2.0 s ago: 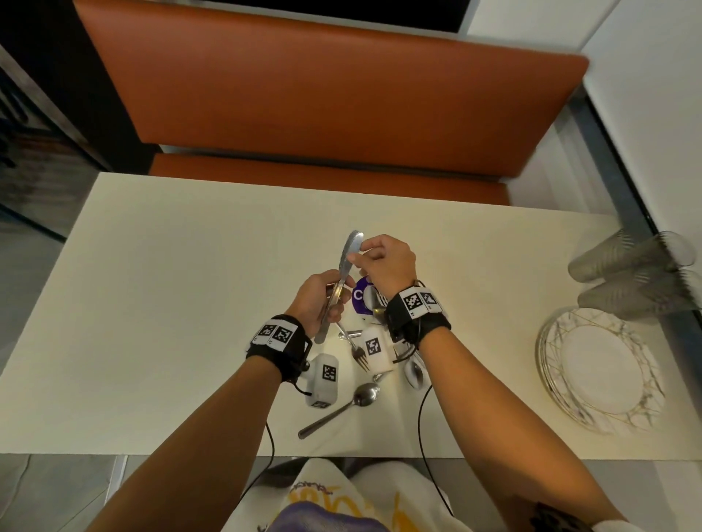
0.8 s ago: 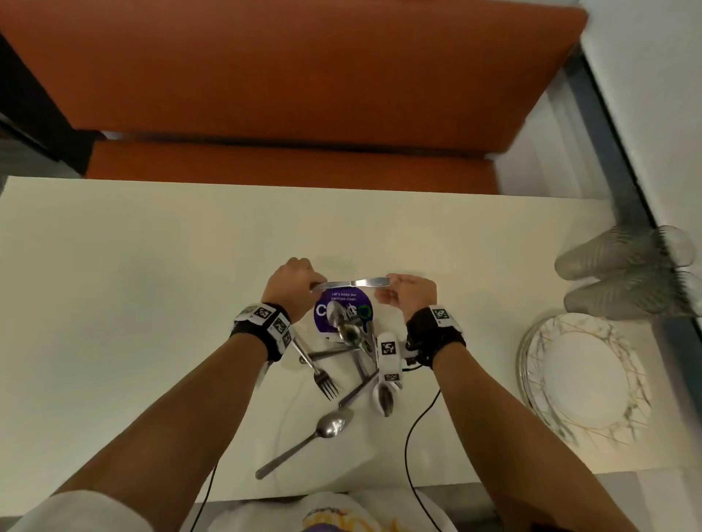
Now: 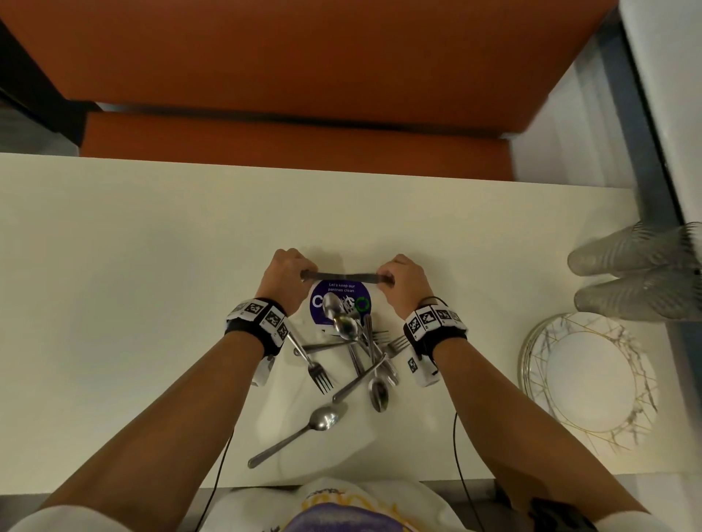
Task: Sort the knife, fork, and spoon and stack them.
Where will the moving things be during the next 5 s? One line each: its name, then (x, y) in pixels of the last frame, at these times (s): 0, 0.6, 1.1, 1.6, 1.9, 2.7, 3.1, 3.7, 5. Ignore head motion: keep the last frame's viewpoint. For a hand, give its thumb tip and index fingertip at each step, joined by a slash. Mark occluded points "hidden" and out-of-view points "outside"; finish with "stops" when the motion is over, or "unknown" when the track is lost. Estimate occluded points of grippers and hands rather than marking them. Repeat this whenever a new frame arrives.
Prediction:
stack of table knives: (344, 277) (331, 280) (315, 300) stops
metal spoon: (353, 348) (353, 348) (344, 342) (315, 323) (306, 313) (287, 367) (296, 376) (309, 366) (326, 363)
metal spoon: (298, 433) (298, 433) (298, 433) (298, 433) (298, 433) (303, 428) (311, 356) (325, 346) hidden
metal spoon: (375, 371) (375, 371) hidden hidden hidden hidden hidden hidden (392, 359)
left hand: (312, 277)/(315, 273) (294, 281)/(303, 276) (291, 319)/(303, 315) (291, 324)/(299, 309) (301, 314)/(316, 315) (275, 382)/(293, 375) (289, 373)/(308, 371) (301, 368)/(310, 383) (311, 363)/(324, 377)
right hand: (380, 285)/(380, 280) (354, 307)/(356, 299) (338, 336)/(344, 320) (319, 308)/(324, 282) (312, 301)/(315, 281) (327, 411)/(331, 407) (325, 352)/(329, 349) (351, 326)/(355, 332) (414, 397)/(414, 398)

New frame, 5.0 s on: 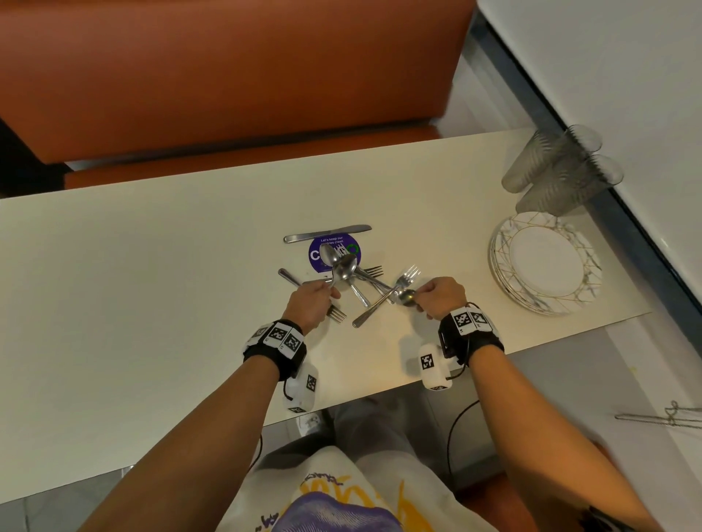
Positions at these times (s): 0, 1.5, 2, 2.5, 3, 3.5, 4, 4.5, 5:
metal spoon: (337, 275) (333, 248) (287, 251) (279, 236) (312, 234) (313, 231) (299, 242) (320, 235) (328, 241)
metal spoon: (389, 290) (338, 244) hidden hidden hidden hidden hidden hidden hidden
metal spoon: (344, 274) (344, 274) (341, 268) (303, 232) (311, 242) (316, 228) hidden hidden hidden
metal fork: (363, 273) (363, 273) (363, 273) (363, 273) (363, 273) (363, 273) (362, 277) (378, 292) (378, 305)
left hand: (324, 289)/(337, 298) (328, 260)/(336, 272) (284, 273)/(299, 276) (277, 259)/(290, 261) (308, 248)/(324, 248) (304, 244)/(316, 257) (288, 259)/(300, 271) (309, 253)/(318, 265) (316, 255)/(322, 268)
right hand: (414, 300)/(415, 301) (343, 216)/(343, 220) (323, 245)/(321, 247) (308, 203)/(306, 203) (329, 208)/(331, 206) (332, 210)/(328, 207) (342, 254)/(342, 247) (382, 256)/(384, 255) (343, 245)/(324, 223)

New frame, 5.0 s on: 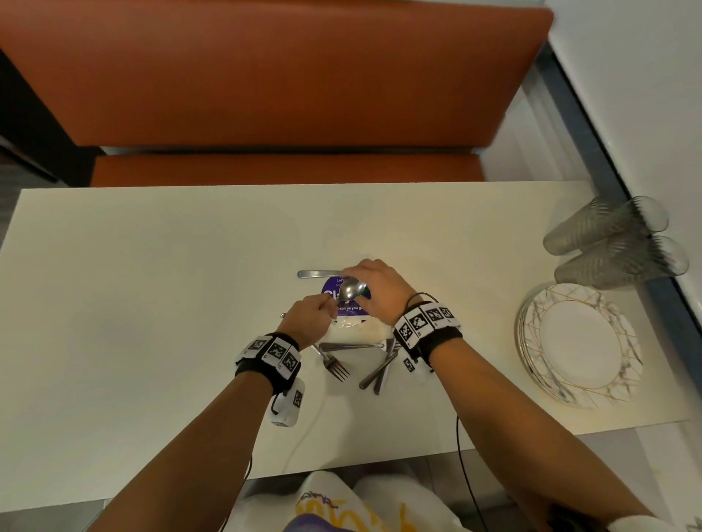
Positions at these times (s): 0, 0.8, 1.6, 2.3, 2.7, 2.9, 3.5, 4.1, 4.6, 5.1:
metal spoon: (343, 296) (358, 292) (359, 292) (349, 297) stops
metal fork: (385, 365) (385, 365) (385, 365) (401, 313) (364, 278) (323, 288) (283, 315) (335, 327) (338, 332) (351, 320)
metal fork: (325, 356) (325, 356) (325, 356) (325, 356) (325, 356) (325, 356) (314, 353) (326, 343) (335, 337) hidden
left hand: (328, 303)/(332, 320) (338, 298)/(338, 293) (334, 299)/(335, 291) (353, 307)/(360, 304) (360, 287)/(372, 295) (317, 303)/(329, 312) (277, 328)/(293, 331) (327, 328)/(343, 335) (335, 327)/(350, 338) (338, 334)/(347, 348)
right hand: (359, 296)/(343, 270) (368, 301)/(372, 292) (400, 299)/(401, 289) (425, 289)/(425, 287) (384, 266)/(387, 262) (353, 301)/(355, 295) (336, 371)/(344, 361) (349, 311)/(355, 309) (355, 308)/(366, 294) (421, 316)/(412, 311)

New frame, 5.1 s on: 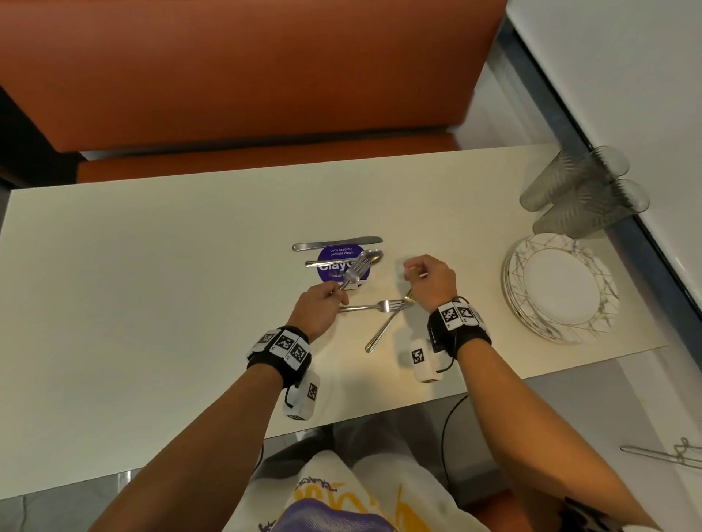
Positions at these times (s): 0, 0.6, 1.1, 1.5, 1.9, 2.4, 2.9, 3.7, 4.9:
metal fork: (348, 279) (357, 274) (356, 274) (355, 266) (357, 271) (359, 271) (358, 271) (351, 274) (351, 276)
metal fork: (392, 317) (398, 310) (410, 304) (371, 281) (352, 281) (357, 275) hidden hidden hidden
metal fork: (367, 307) (367, 307) (367, 307) (367, 307) (367, 307) (367, 307) (367, 307) (367, 307) (357, 277)
left hand: (337, 292)/(347, 304) (348, 285)/(356, 297) (347, 287)/(357, 297) (347, 279)/(358, 287) (351, 272)/(366, 282) (351, 271)/(366, 283) (336, 287)/(340, 281) (323, 285)/(326, 278) (334, 284)/(335, 272)
right hand: (412, 271)/(404, 267) (411, 287)/(418, 276) (431, 276)/(427, 281) (397, 254)/(395, 253) (376, 246)/(382, 245) (376, 247)/(380, 241) (393, 265)/(391, 262) (372, 276)/(379, 283) (382, 275)/(383, 266)

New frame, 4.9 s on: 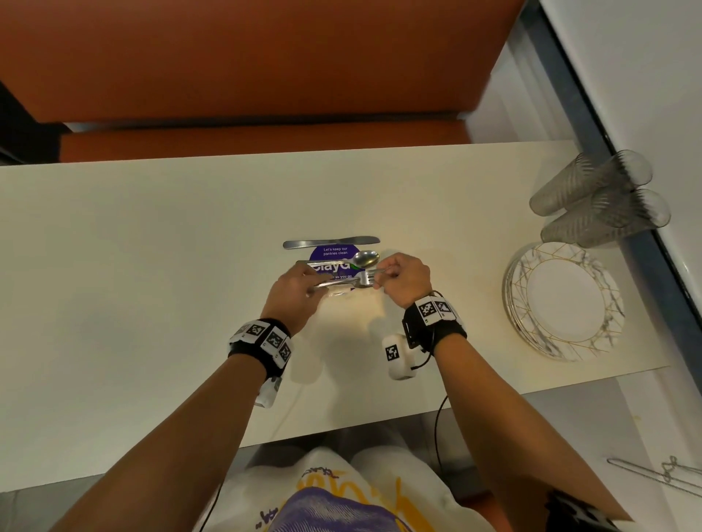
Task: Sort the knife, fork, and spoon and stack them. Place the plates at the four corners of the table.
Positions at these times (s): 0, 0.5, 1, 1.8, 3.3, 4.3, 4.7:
white gold-patterned plate: (565, 298) (565, 298) (565, 298) (565, 298) (394, 264) (429, 182) (432, 213)
white gold-patterned plate: hidden hidden hidden hidden hidden (282, 223) (295, 204)
left hand: (324, 289)/(327, 275) (318, 290)/(319, 280) (316, 293)/(317, 281) (431, 265)/(437, 265) (330, 256)/(348, 257) (202, 222)/(215, 230) (227, 209)/(238, 220)
right hand: (376, 281)/(378, 271) (375, 281)/(380, 276) (375, 280)/(379, 276) (500, 289)/(493, 284) (435, 248)/(449, 234) (469, 208)/(475, 202) (470, 237)/(480, 238)

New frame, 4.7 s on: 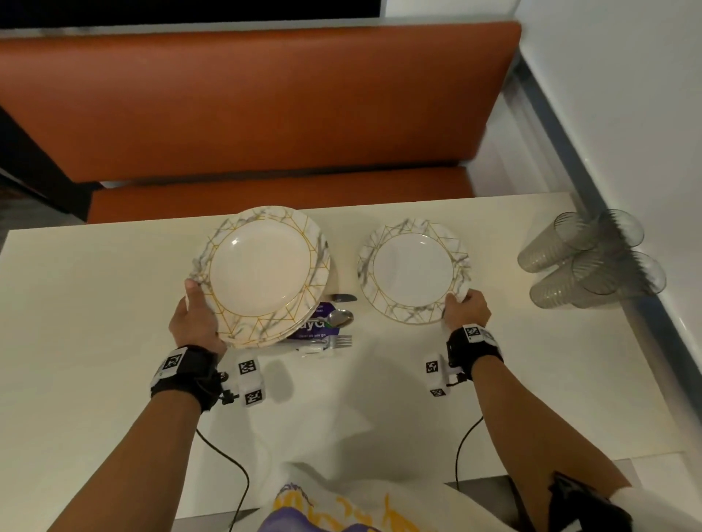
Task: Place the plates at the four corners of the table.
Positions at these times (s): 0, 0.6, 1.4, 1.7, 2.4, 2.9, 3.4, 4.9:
white gold-patterned plate: (414, 270) (405, 258) stops
white gold-patterned plate: (260, 271) (268, 276) (297, 312) (350, 362) (442, 407) (441, 393) (440, 407) (440, 407)
white gold-patterned plate: hidden hidden hidden (257, 383) (266, 417) (272, 417) (271, 419) (203, 266)
left hand: (192, 279)/(209, 285) (200, 275)/(219, 287) (197, 306)/(212, 318) (192, 364)/(187, 370) (197, 401)/(205, 396) (205, 400)/(216, 393) (200, 401)/(212, 396) (30, 386)/(67, 387)
right hand: (450, 296)/(462, 296) (415, 290)/(445, 268) (341, 297)/(365, 274) (397, 363)/(410, 349) (478, 445)/(504, 450) (477, 431)/(506, 438) (392, 415)/(396, 407) (248, 268)/(257, 267)

